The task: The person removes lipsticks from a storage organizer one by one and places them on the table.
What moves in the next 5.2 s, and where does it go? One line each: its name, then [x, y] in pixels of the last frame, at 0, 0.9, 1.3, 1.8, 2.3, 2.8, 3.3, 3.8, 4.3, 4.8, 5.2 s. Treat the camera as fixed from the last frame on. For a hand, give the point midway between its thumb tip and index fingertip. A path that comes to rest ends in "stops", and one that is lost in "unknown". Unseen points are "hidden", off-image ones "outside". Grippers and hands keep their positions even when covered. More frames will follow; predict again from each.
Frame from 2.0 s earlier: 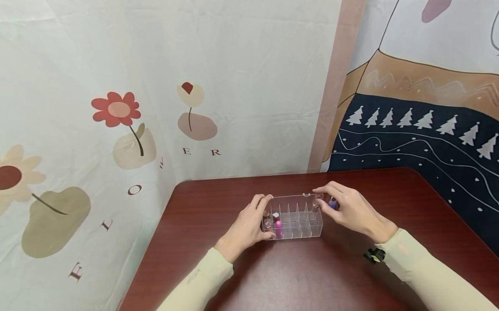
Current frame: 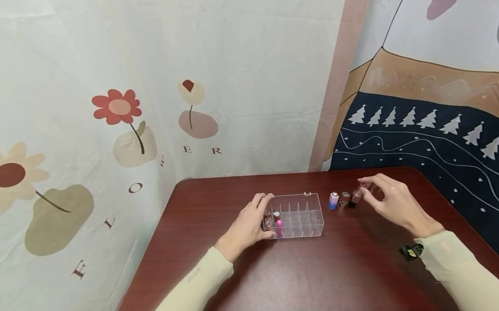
right hand: [355, 188] [362, 191] [360, 192] [358, 193] [357, 192] [343, 192] [320, 195] [296, 201] [281, 209] [272, 214] [269, 216]

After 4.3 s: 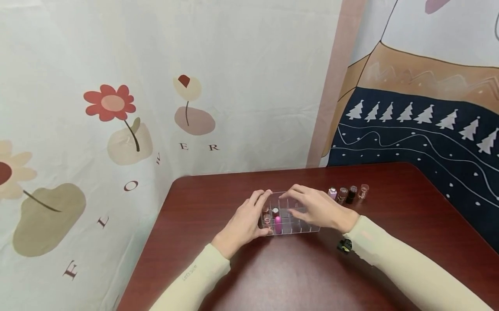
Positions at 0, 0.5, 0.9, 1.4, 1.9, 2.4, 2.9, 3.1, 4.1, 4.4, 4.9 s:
silver-topped dark lipstick: [275, 213] [275, 213] [275, 213] [276, 211] [276, 210] [279, 205] [289, 199] [293, 198] [327, 193] [333, 197] [337, 205]
right hand: [279, 206] [270, 211] [267, 213] [266, 213] [268, 211] [271, 205] [280, 199] [286, 197] [321, 190] [328, 195] [331, 203]

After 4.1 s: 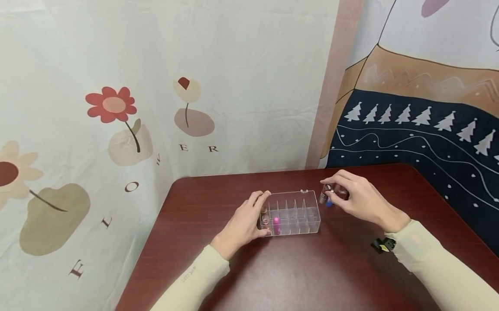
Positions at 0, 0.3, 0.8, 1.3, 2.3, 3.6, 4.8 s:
silver-topped dark lipstick: [325, 194] [331, 198] [335, 206] [333, 210] [333, 212] hidden [333, 209]
right hand: [319, 191] [326, 196] [329, 204] [328, 205] [326, 205] [293, 211] [269, 222]

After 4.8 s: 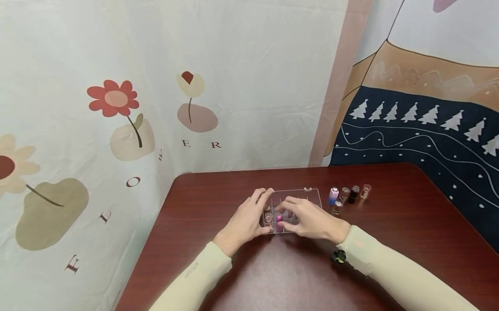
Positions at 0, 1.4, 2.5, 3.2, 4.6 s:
bright pink lipstick: [279, 222] [279, 221] [292, 210] [312, 204] [339, 195]
right hand: [272, 220] [270, 216] [284, 206] [307, 199] [336, 188]

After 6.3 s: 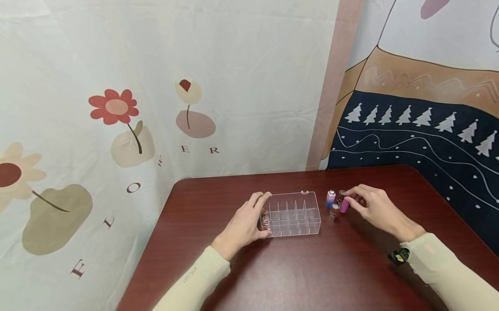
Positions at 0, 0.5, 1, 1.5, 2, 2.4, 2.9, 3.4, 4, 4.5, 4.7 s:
right hand: [339, 200] [339, 202] [339, 204] [339, 204] [340, 202] [335, 201] [312, 202] [281, 206] [261, 222] [255, 224] [256, 225]

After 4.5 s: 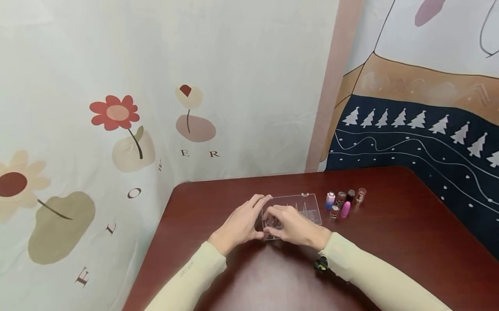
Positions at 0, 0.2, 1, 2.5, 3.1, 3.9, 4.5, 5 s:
clear-capped rose-gold lipstick: [268, 225] [268, 226] [269, 224] [326, 202] [343, 198] [357, 200] [355, 209] [355, 209]
right hand: [258, 227] [258, 227] [262, 220] [320, 197] [342, 188] [352, 194] [349, 204] [350, 201]

